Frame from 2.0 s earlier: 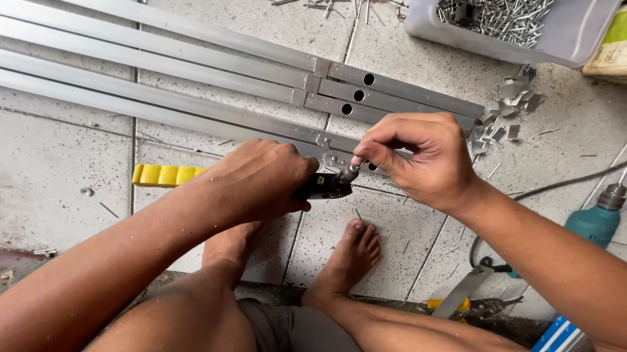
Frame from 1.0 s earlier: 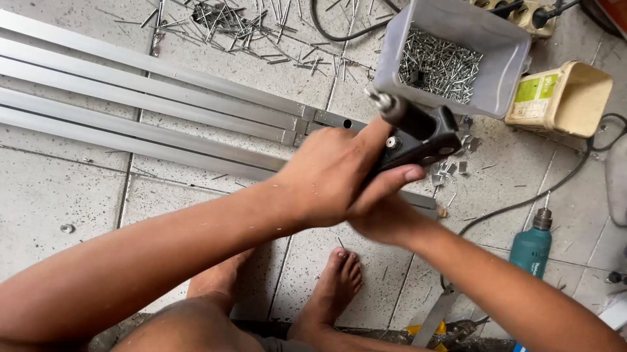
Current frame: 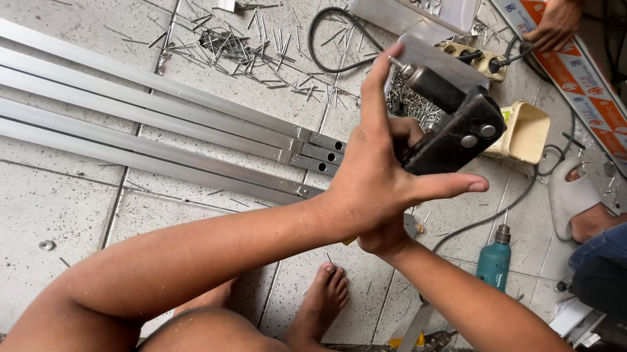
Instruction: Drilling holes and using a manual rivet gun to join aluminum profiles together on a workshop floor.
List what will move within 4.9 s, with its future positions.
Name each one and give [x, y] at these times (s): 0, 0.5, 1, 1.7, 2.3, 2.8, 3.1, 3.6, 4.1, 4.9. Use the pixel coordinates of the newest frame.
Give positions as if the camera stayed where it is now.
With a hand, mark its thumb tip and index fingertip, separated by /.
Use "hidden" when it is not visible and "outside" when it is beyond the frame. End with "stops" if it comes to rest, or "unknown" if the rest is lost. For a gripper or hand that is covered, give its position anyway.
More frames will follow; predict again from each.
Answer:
black rivet gun with yellow grips: [441, 147] [424, 138] [427, 159] [411, 154] [411, 146] [377, 186] [360, 195] [333, 202] [324, 189] [330, 193]
silver blind rivet: [397, 63] [376, 48] [393, 69] [401, 66] [389, 60] [346, 136] [322, 153] [291, 163] hidden hidden
left hand: [475, 184]/[402, 61] [453, 176]/[364, 12] [461, 204]/[408, 27] [440, 182]/[397, 34] [429, 162]/[383, 45] [285, 166]/[287, 138] [279, 166]/[280, 154] [284, 165]/[281, 164] [285, 168]/[279, 167] [313, 197]/[321, 175]
right hand: [349, 227]/[336, 198] [365, 226]/[352, 193] [346, 221]/[342, 203] [356, 223]/[360, 195] [353, 228]/[336, 182] [374, 217]/[360, 211] [360, 227]/[354, 222] [345, 220]/[342, 233] [344, 203]/[352, 228] [336, 209]/[356, 224]

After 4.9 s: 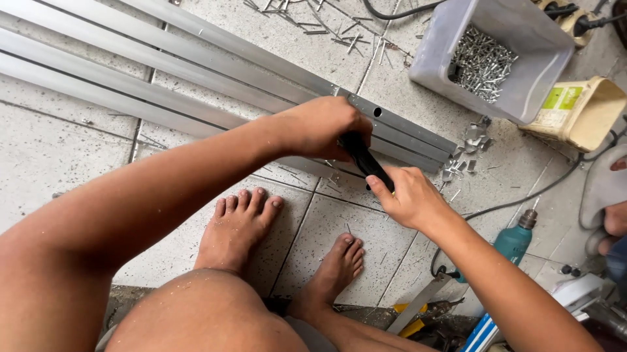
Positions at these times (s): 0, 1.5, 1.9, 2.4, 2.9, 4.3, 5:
black rivet gun with yellow grips: [366, 162] [373, 167] [383, 171] [379, 167] [580, 119] [355, 188] [433, 151]
long aluminum profile with hole: [230, 87] [247, 102] [250, 102] [249, 96] [219, 84] stops
silver blind rivet: hidden hidden hidden hidden hidden [423, 156] [429, 84]
left hand: [346, 165]/[359, 141] [361, 172]/[362, 150] [364, 174]/[368, 152] [366, 174]/[369, 152] [508, 130]/outside [352, 208]/[340, 185] [440, 179]/[404, 153]
right hand: [370, 182]/[389, 199] [392, 200]/[404, 191] [412, 219]/[420, 207] [409, 200]/[413, 192] [521, 251]/[521, 174] [429, 161]/[437, 154] [374, 220]/[389, 178]

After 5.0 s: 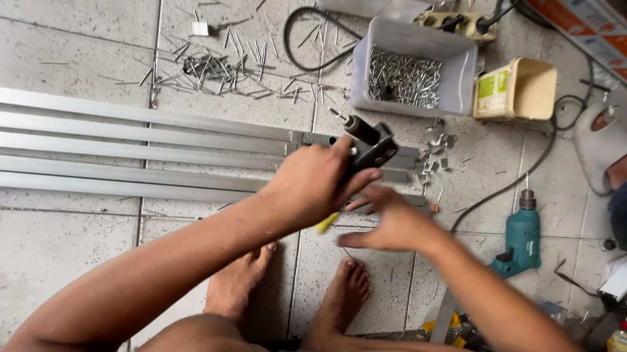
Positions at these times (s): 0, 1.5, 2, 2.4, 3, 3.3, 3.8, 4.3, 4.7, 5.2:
black rivet gun with yellow grips: [361, 160] [396, 156] [374, 138] [375, 181] [364, 200] [349, 201] [347, 206] [349, 209] [351, 203] [343, 190]
long aluminum profile with hole: [211, 155] [211, 155] [211, 155] [211, 155] [198, 176] [198, 176] [197, 173] [188, 164] stops
silver blind rivet: [336, 113] [379, 79] [339, 61] [340, 133] [326, 159] [307, 167] [307, 174] [307, 176] [310, 168] [295, 156]
left hand: [371, 179]/[342, 169] [427, 181]/[355, 52] [394, 159]/[340, 57] [273, 162]/[272, 148] [274, 190]/[272, 174] [276, 191]/[268, 182] [276, 188]/[271, 181] [281, 168]/[279, 146] [283, 165]/[278, 150] [283, 160]/[276, 162]
right hand: [349, 234]/[352, 195] [318, 219]/[312, 203] [344, 222]/[335, 194] [360, 227]/[352, 212] [358, 238]/[354, 230] [355, 236]/[365, 236] [357, 241]/[368, 241] [359, 241]/[369, 242] [358, 238]/[359, 236] [348, 226]/[347, 226]

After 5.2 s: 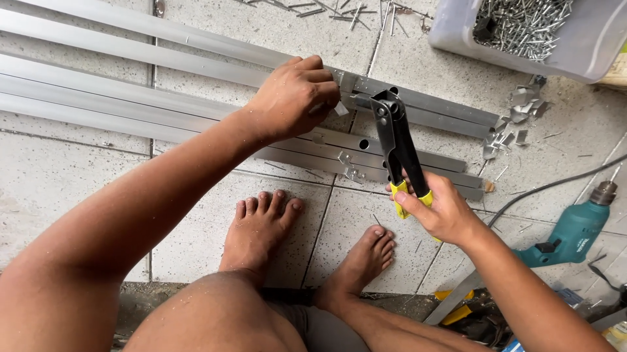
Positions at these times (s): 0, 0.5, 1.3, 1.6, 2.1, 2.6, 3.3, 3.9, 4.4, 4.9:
black rivet gun with yellow grips: [401, 152] [397, 153] [387, 142] [395, 140] [393, 141] [400, 140] [413, 159] [403, 157] [394, 144] [587, 153]
long aluminum profile with hole: [240, 74] [239, 75] [236, 73] [233, 69] [234, 77] [265, 70] [260, 76] [252, 69] [245, 82] [244, 103]
left hand: [333, 100]/[325, 102] [339, 99]/[325, 94] [337, 100]/[331, 96] [336, 102]/[330, 94] [366, 144]/[383, 121] [375, 146]/[388, 123] [374, 152]/[387, 135] [373, 144]/[385, 128] [377, 148]/[391, 124] [541, 153]/outside
right hand: [398, 198]/[394, 194] [398, 200]/[390, 192] [406, 164]/[418, 191] [390, 177]/[419, 186] [402, 169]/[418, 176] [404, 179]/[421, 173] [444, 218]/[454, 218] [430, 209]/[447, 209] [400, 175]/[413, 174] [563, 273]/[566, 230]

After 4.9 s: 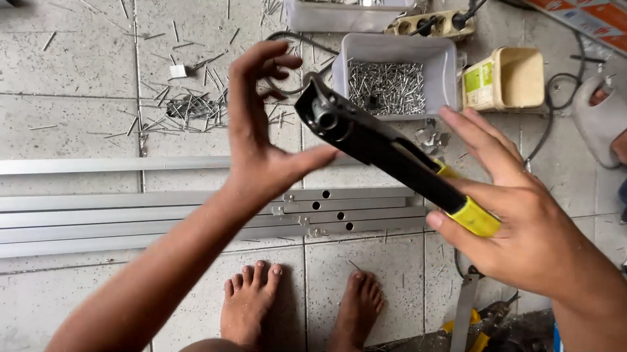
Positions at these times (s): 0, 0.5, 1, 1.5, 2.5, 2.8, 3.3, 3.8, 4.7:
black rivet gun with yellow grips: [397, 156] [308, 263] [321, 246] [337, 245] [373, 183] [361, 184] [370, 184] [375, 189] [373, 195]
silver blind rivet: hidden hidden [392, 84] [367, 202] [375, 141] [311, 138] [316, 141] [379, 122] [372, 141]
left hand: [349, 165]/[320, 86] [312, 270]/[294, 257] [325, 261]/[309, 246] [334, 262]/[318, 248] [371, 199]/[346, 192] [360, 190]/[354, 189] [374, 204]/[363, 172] [382, 202]/[347, 183] [385, 210]/[349, 202]
right hand: [429, 229]/[415, 202] [359, 89]/[351, 79] [395, 102]/[389, 91] [369, 212]/[350, 194] [354, 224]/[368, 219] [337, 269]/[325, 239] [340, 255]/[344, 265] [350, 247]/[333, 230] [343, 250]/[337, 242]

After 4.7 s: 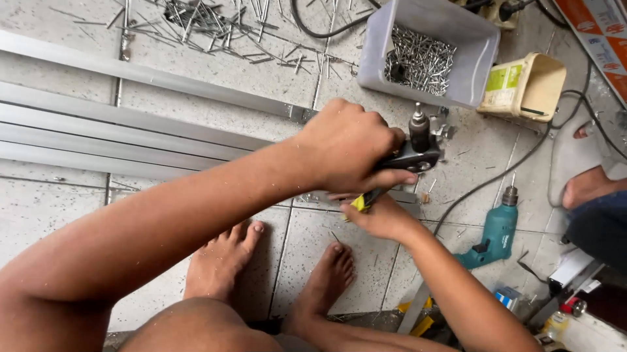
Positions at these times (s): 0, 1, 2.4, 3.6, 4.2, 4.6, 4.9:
black rivet gun with yellow grips: [397, 164] [367, 159] [347, 159] [353, 151] [366, 157] [364, 162] [361, 161]
long aluminum profile with hole: [220, 94] [213, 90] [201, 92] [223, 101] [238, 106] stops
silver blind rivet: [418, 107] [329, 107] hidden hidden hidden hidden hidden
left hand: [420, 182]/[378, 164] [300, 120]/[296, 106] [294, 116]/[288, 118] [337, 159]/[345, 137] [349, 160]/[355, 140] stops
right hand: [340, 213]/[333, 204] [360, 199]/[349, 200] [357, 179]/[357, 196] [374, 194]/[389, 196] [391, 195]/[408, 198] [378, 210]/[385, 204] [369, 204]/[386, 205]

